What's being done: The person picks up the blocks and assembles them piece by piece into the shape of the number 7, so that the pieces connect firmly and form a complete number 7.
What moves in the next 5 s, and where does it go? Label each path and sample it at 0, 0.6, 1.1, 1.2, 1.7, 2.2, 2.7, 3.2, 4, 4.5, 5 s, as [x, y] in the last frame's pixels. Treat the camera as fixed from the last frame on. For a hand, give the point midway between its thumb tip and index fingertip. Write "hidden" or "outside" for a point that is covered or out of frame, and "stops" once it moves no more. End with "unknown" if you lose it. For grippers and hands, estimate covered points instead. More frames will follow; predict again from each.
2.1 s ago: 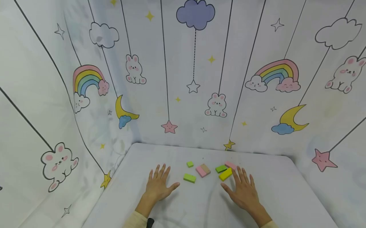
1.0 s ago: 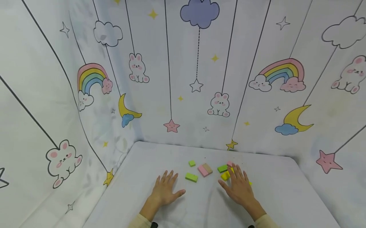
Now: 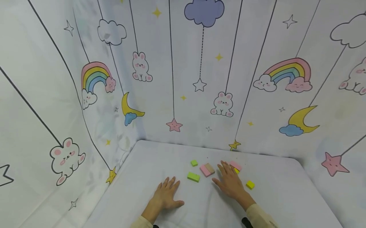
natural wood block: [210, 168] [210, 168] hidden hidden hidden hidden [210, 170] [211, 172] [212, 176] [212, 178] [213, 179]
right hand: [217, 173] [213, 172] [211, 171] [212, 171] [211, 171] [211, 172] [212, 174] [213, 176] [214, 179] [215, 180] [215, 183]

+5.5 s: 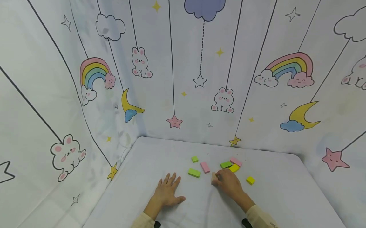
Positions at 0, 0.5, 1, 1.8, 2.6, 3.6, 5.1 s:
natural wood block: [214, 177] [215, 179] [214, 181] [214, 185] [214, 190] [212, 198] [209, 208]
right hand: [216, 180] [217, 182] [216, 184] [216, 189] [216, 193] [213, 201] [210, 202]

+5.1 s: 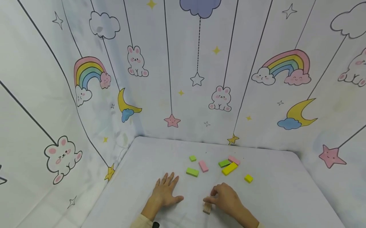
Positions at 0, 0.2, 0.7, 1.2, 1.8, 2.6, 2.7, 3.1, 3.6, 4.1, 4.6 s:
pink rectangular block: [203, 166] [203, 166] [203, 166] [203, 166] [203, 166] [204, 166] [204, 166] [206, 167] [208, 169] [209, 171] [210, 173]
right hand: [209, 201] [210, 194] [211, 178] [207, 171] [205, 166] [204, 166] [205, 166] [206, 168] [208, 170] [209, 172] [211, 174]

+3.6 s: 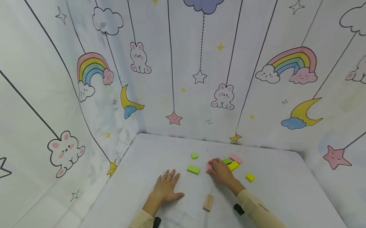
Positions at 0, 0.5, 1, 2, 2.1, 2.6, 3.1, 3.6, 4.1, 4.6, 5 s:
pink rectangular block: [209, 167] [210, 169] [211, 171] [213, 176] [213, 177] [213, 180] [213, 182] [213, 184] [212, 185] stops
right hand: [209, 168] [211, 170] [212, 172] [214, 177] [214, 177] [214, 180] [214, 182] [213, 184] [213, 185] [213, 187] [213, 188]

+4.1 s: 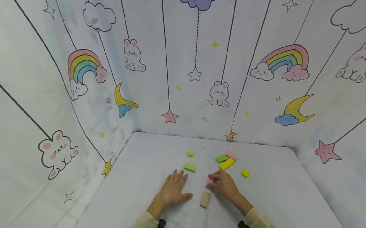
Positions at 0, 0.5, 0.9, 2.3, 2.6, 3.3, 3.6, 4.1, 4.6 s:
pink rectangular block: [209, 182] [208, 184] [208, 185] [208, 187] [207, 189] stops
left hand: [190, 186] [195, 188] [197, 190] [202, 191] [203, 193] [202, 195] [203, 196] [204, 197] [205, 198]
right hand: [210, 182] [210, 184] [209, 185] [208, 189] [208, 190] stops

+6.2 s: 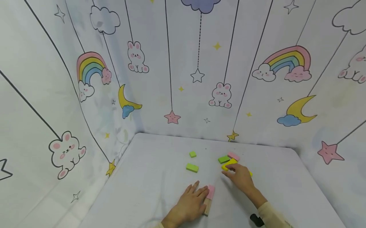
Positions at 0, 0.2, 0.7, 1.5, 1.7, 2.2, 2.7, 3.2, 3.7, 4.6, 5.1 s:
green rectangular block: [224, 160] [224, 160] [223, 159] [223, 159] [223, 159] [223, 160] [222, 161] [220, 163] [218, 165] [215, 171] [214, 174]
right hand: [225, 171] [227, 166] [225, 161] [225, 161] [225, 161] [225, 162] [223, 164] [222, 166] [220, 169] [218, 175] [216, 178]

